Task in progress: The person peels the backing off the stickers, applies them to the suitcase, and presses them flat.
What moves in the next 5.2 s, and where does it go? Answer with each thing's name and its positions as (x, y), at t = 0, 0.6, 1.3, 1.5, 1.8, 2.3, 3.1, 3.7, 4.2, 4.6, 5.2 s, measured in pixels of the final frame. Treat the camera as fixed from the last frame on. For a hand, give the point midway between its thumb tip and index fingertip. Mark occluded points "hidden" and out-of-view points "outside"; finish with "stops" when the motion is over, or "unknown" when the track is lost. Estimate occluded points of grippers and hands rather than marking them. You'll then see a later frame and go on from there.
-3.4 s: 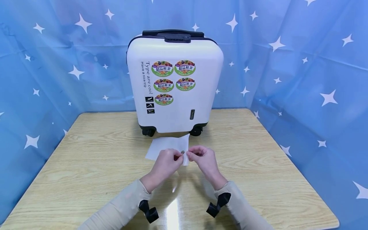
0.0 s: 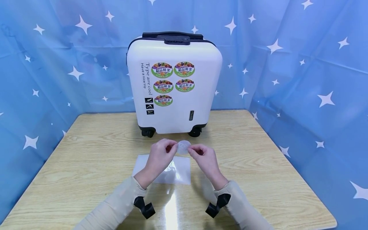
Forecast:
oval fruit-print sticker: (183, 148) (184, 147) (180, 146) (181, 145) (182, 146) (184, 151) (188, 144) (189, 134) (188, 128) (187, 121) (186, 113)
left hand: (182, 146) (186, 150) (187, 154) (185, 152) (183, 150) (181, 148) (184, 143) (185, 137) (184, 130) (184, 123) (183, 115)
right hand: (193, 149) (192, 147) (191, 150) (191, 149) (193, 149) (197, 154) (200, 145) (201, 137) (201, 129) (200, 121) (199, 113)

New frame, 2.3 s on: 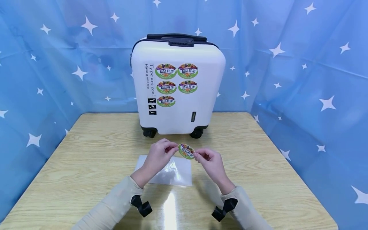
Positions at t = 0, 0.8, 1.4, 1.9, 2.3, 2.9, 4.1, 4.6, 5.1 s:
oval fruit-print sticker: (186, 151) (190, 144) (191, 135) (190, 129) (190, 122) (189, 114) (187, 103) stops
left hand: (183, 149) (186, 144) (187, 138) (186, 130) (187, 123) (186, 116) (185, 104) (184, 103) (183, 102)
right hand: (199, 155) (202, 146) (203, 138) (203, 131) (202, 122) (202, 114) (199, 104) (198, 102) (198, 101)

